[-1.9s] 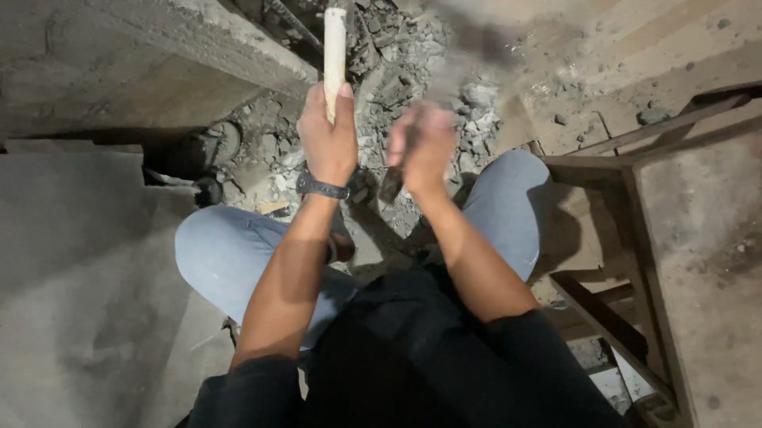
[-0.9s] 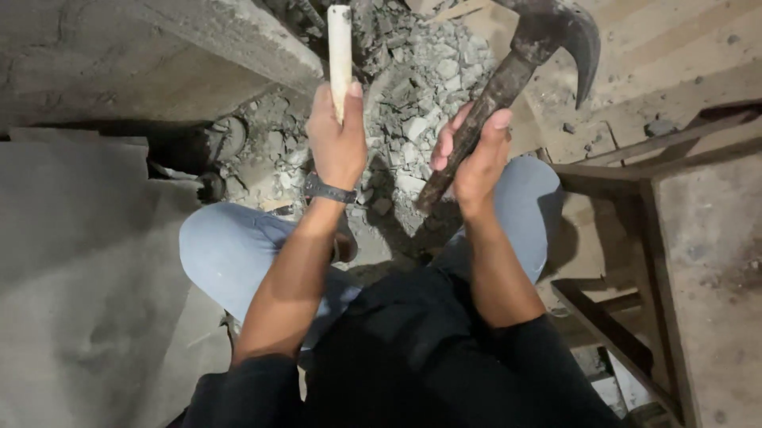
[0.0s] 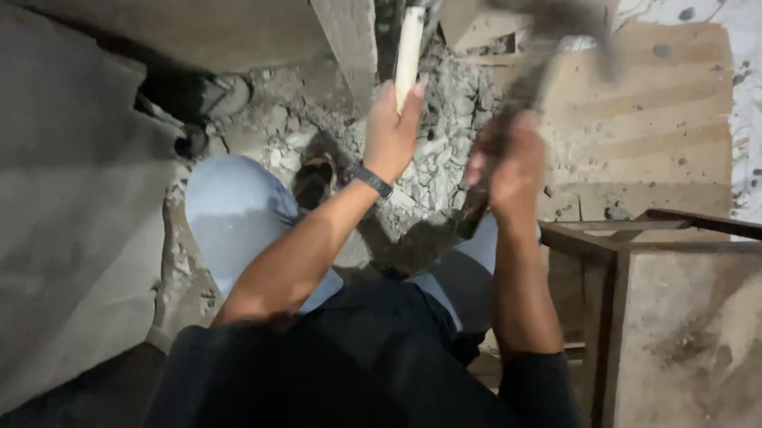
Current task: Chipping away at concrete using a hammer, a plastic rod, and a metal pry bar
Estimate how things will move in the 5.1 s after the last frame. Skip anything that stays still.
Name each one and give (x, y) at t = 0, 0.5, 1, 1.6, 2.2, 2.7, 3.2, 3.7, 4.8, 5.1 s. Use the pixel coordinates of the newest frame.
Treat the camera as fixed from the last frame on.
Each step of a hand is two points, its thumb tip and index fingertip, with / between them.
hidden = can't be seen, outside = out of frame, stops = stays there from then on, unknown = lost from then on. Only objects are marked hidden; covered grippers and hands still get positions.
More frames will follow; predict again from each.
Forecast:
white plastic rod with a nail: (406, 64) (414, 67) (446, 125) (412, 82) (408, 79) (407, 72) (400, 92) (455, 69) (467, 63) (467, 63)
claw hammer: (517, 100) (526, 107) (481, 155) (505, 141) (503, 158) (460, 120) (437, 133) (514, 140) (581, 146) (558, 137)
left hand: (416, 92)/(414, 109) (420, 93)/(405, 83) (437, 152)/(421, 125) (410, 108)/(409, 94) (403, 102)/(409, 101) (405, 103)/(400, 91) (386, 107)/(400, 125) (457, 99)/(443, 88) (466, 97)/(454, 80) (466, 97)/(454, 82)
right hand: (531, 119)/(486, 141) (538, 114)/(476, 155) (467, 154)/(468, 157) (478, 155)/(486, 131) (472, 185)/(450, 181) (474, 157)/(436, 179) (446, 140)/(427, 179) (501, 141)/(490, 159) (602, 156)/(549, 155) (567, 148)/(517, 150)

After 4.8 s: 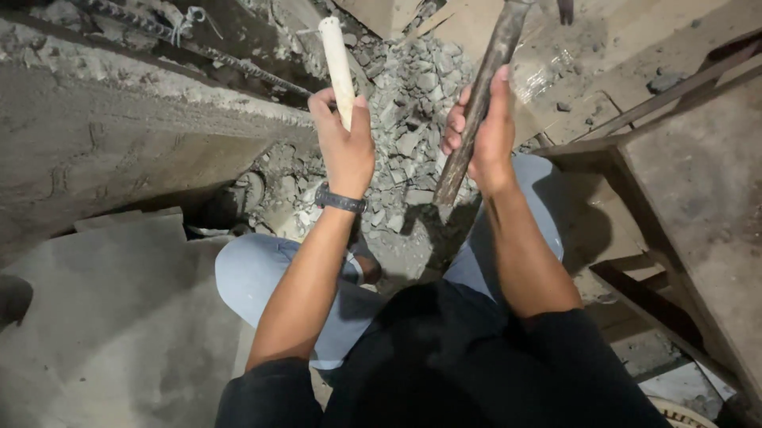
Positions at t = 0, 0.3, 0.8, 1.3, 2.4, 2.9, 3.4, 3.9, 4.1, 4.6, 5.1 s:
white plastic rod with a nail: (341, 76) (340, 76) (343, 72) (342, 74) (374, 102) (358, 68) (356, 65) (355, 56) (357, 59) (360, 64) (354, 64)
claw hammer: (487, 77) (462, 82) (472, 69) (410, 94) (437, 110) (463, 65) (422, 75) (465, 53) (430, 67) (473, 52) (433, 69)
left hand: (358, 103)/(342, 95) (358, 103)/(343, 97) (361, 98)/(345, 93) (361, 97)/(345, 92) (371, 120)/(385, 130) (368, 78)/(372, 71) (363, 74)/(372, 70) (365, 73)/(372, 71) (363, 71)/(374, 67) (365, 75)/(374, 70) (357, 73)/(370, 70)
right hand: (510, 75)/(465, 103) (475, 87)/(436, 116) (479, 79)/(436, 102) (425, 98)/(406, 128) (419, 106)/(420, 128) (468, 56)/(446, 86) (420, 65)/(412, 101) (470, 36)/(446, 84) (438, 51)/(425, 84) (488, 26)/(454, 66) (434, 58)/(423, 93)

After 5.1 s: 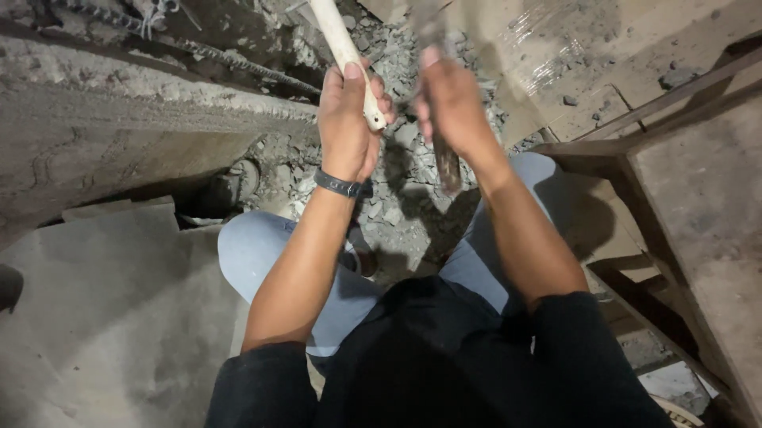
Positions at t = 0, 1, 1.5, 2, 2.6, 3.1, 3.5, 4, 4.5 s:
white plastic rod with a nail: (348, 57) (353, 65) (333, 64) (332, 56) (335, 62) (337, 56) stops
claw hammer: (432, 65) (413, 88) (464, 49) (468, 47) (459, 48) (449, 55) (461, 50) (414, 70) (455, 53)
left hand: (351, 67)/(365, 63) (349, 72)/(363, 72) (330, 78)/(358, 80) (338, 72)/(355, 86) (341, 77)/(350, 92) (342, 74)/(355, 88) (349, 72)/(357, 85) (352, 66)/(361, 78) (350, 65)/(360, 76)
right hand: (434, 54)/(421, 90) (414, 76)/(407, 106) (467, 39)/(446, 75) (477, 43)/(442, 79) (465, 43)/(436, 79) (441, 63)/(418, 96) (454, 60)/(427, 95) (415, 66)/(405, 108) (448, 42)/(426, 75)

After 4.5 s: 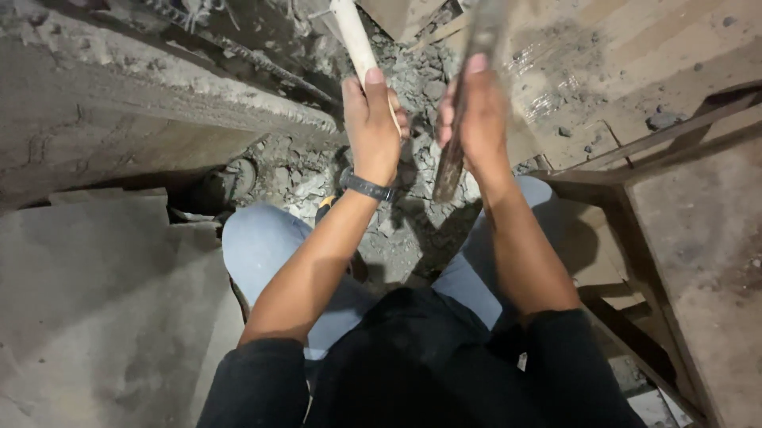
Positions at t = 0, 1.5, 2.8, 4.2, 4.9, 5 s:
white plastic rod with a nail: (363, 59) (386, 74) (370, 111) (329, 104) (335, 102) (336, 101)
claw hammer: (475, 71) (474, 73) (429, 110) (378, 100) (461, 85) (412, 110)
left hand: (373, 72)/(380, 83) (387, 94)/(389, 98) (364, 149)/(364, 137) (346, 128)/(358, 133) (345, 127)/(342, 128) (345, 128)/(352, 129)
right hand: (470, 61)/(444, 90) (462, 68)/(455, 96) (422, 108)/(431, 119) (385, 119)/(386, 142) (428, 122)/(405, 154) (404, 139)/(401, 149)

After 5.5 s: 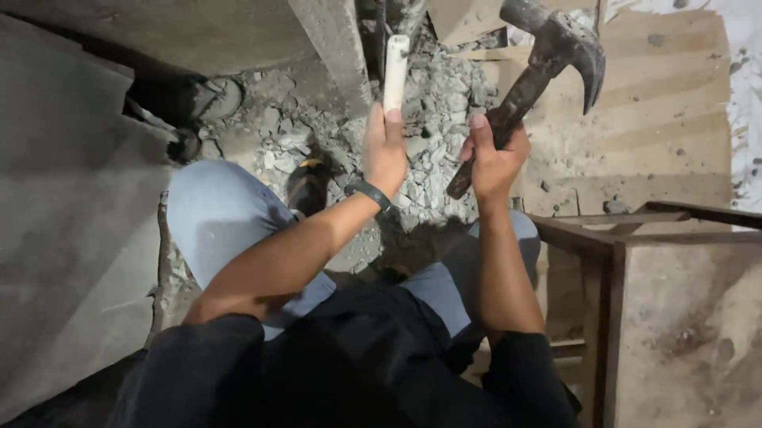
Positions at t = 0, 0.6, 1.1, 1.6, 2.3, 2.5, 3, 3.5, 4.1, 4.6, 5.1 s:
white plastic rod with a nail: (394, 83) (376, 81) (374, 77) (377, 72) (387, 82) (378, 69) (381, 73) (401, 91) (375, 84) (376, 81) (375, 76)
claw hammer: (522, 95) (463, 106) (452, 148) (467, 125) (493, 128) (482, 128) (463, 136) (502, 122) (456, 141) (408, 148) (420, 121)
left hand: (393, 112)/(394, 112) (375, 107)/(362, 100) (369, 103)/(362, 95) (369, 103)/(377, 104) (392, 104)/(392, 118) (385, 90)/(383, 100) (394, 95)/(383, 101) (406, 116)/(393, 112) (392, 96)/(379, 108) (385, 115)/(384, 114) (387, 106)/(383, 118)
right hand: (479, 110)/(475, 138) (428, 132)/(432, 142) (429, 161)/(423, 154) (451, 152)/(449, 154) (478, 132)/(475, 151) (471, 135)/(466, 154) (449, 168)/(454, 147) (499, 131)/(460, 169) (427, 160)/(430, 172) (415, 179)/(425, 158) (417, 138)/(428, 155)

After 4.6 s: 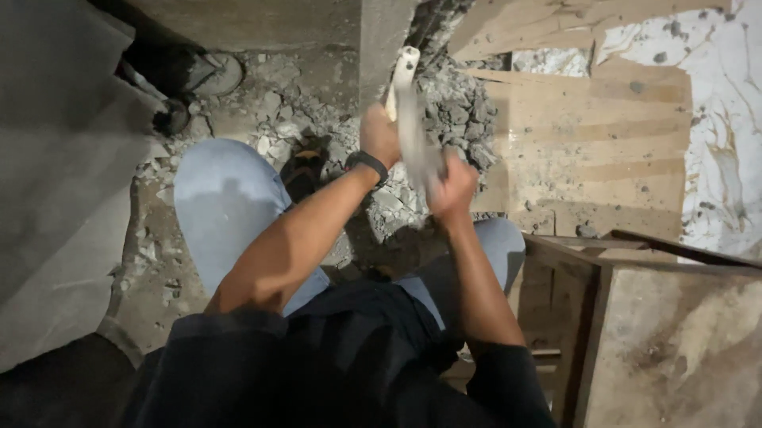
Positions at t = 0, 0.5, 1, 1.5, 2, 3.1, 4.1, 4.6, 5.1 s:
white plastic rod with a nail: (399, 86) (396, 81) (442, 89) (439, 67) (432, 70) (413, 86) (414, 63) (428, 136) (424, 91)
claw hammer: (423, 155) (440, 130) (512, 132) (516, 124) (488, 114) (496, 135) (516, 168) (462, 150) (533, 177)
left hand: (403, 119)/(401, 119) (404, 111)/(398, 123) (442, 122)/(423, 110) (449, 99)/(444, 105) (443, 101)/(433, 118) (409, 110)/(397, 126) (386, 69)/(406, 89) (409, 129)/(409, 145) (417, 105)/(403, 118)
right hand: (428, 185)/(437, 167) (436, 147)/(442, 164) (502, 151)/(476, 165) (513, 144)/(470, 165) (496, 124)/(465, 146) (485, 127)/(472, 157) (508, 199)/(470, 177) (477, 162)/(428, 202) (551, 198)/(490, 198)

